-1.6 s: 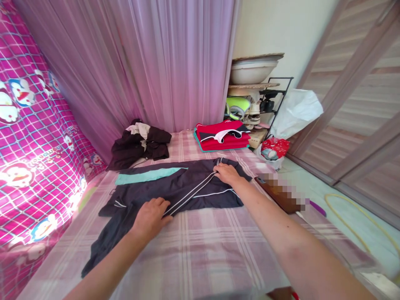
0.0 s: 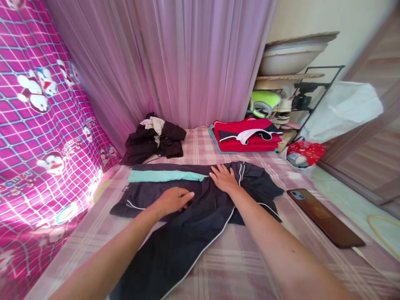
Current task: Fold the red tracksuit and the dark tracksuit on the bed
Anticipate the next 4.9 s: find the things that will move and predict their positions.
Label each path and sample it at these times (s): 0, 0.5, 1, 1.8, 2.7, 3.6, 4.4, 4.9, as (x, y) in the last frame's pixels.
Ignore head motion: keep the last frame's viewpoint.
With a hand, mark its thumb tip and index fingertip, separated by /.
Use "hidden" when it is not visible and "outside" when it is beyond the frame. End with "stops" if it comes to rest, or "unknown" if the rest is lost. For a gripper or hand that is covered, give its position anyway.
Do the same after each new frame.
left hand: (191, 192)/(190, 200) (139, 178)/(144, 179) (153, 174)/(154, 176) (166, 171)/(161, 166) (158, 172)/(151, 167) (158, 171)/(152, 167) (144, 261)/(144, 257) outside/(171, 259)
right hand: (209, 171)/(210, 166) (210, 173)/(212, 166) (210, 173)/(213, 166) (209, 175)/(213, 167) (232, 169)/(233, 163) (220, 181)/(220, 172) (234, 205)/(228, 205) (230, 191)/(230, 192)

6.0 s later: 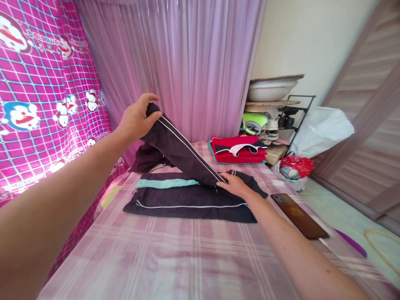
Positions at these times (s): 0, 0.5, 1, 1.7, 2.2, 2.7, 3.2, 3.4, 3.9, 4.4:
dark tracksuit jacket with white piping: (195, 192) (194, 195) (189, 199) (194, 193) (197, 200) (196, 198) stops
left hand: (164, 113)/(157, 98) (133, 203)/(140, 203) (145, 221)/(155, 218) (142, 145)/(142, 144) (153, 173)/(152, 170) (154, 172)/(154, 168) (171, 190)/(173, 185) (160, 180)/(160, 182) unknown
right hand: (219, 182)/(217, 180) (230, 198)/(220, 196) (201, 198)/(195, 196) (219, 173)/(218, 177) (215, 177)/(220, 179) (219, 175)/(220, 176) (203, 189)/(203, 182) (206, 188)/(205, 182) (185, 186)/(187, 180) (219, 183)/(220, 177)

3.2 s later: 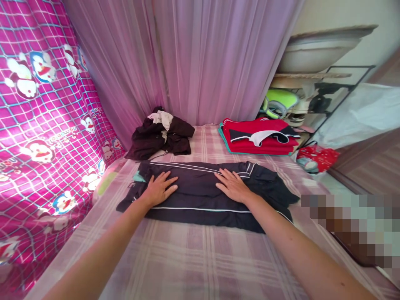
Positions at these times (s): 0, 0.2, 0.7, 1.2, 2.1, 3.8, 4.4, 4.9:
left hand: (175, 184)/(176, 177) (161, 172)/(161, 173) unknown
right hand: (214, 184)/(212, 175) (217, 183)/(214, 174) (192, 181)/(193, 172) (232, 178)/(233, 169) (247, 164)/(246, 161) (237, 158)/(237, 152) (231, 172)/(229, 165) (231, 171)/(229, 165)

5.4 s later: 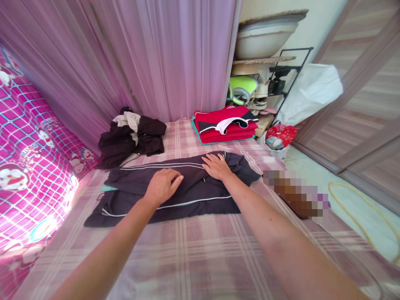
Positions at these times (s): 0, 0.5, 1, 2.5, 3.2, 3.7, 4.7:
dark tracksuit jacket with white piping: (184, 186) (179, 188) (183, 189) (176, 190) (180, 187) (178, 187) (172, 202)
left hand: (181, 179)/(180, 178) (181, 178)/(176, 168) (144, 174)/(134, 169) (140, 175)/(132, 170) (138, 178)/(135, 170) unknown
right hand: (202, 164)/(201, 158) (186, 164)/(184, 156) unknown

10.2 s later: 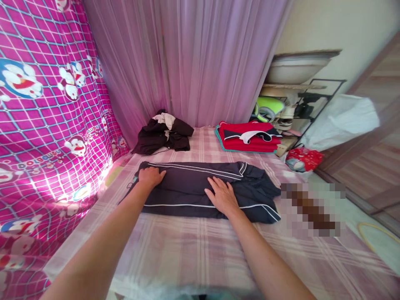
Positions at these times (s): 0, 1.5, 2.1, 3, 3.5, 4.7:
left hand: (166, 170)/(159, 170) (169, 169)/(162, 162) stops
right hand: (207, 188)/(207, 179) (217, 174)/(220, 168) (226, 164)/(227, 163) (247, 161)/(245, 161) (250, 161)/(247, 161) (231, 159)/(227, 154)

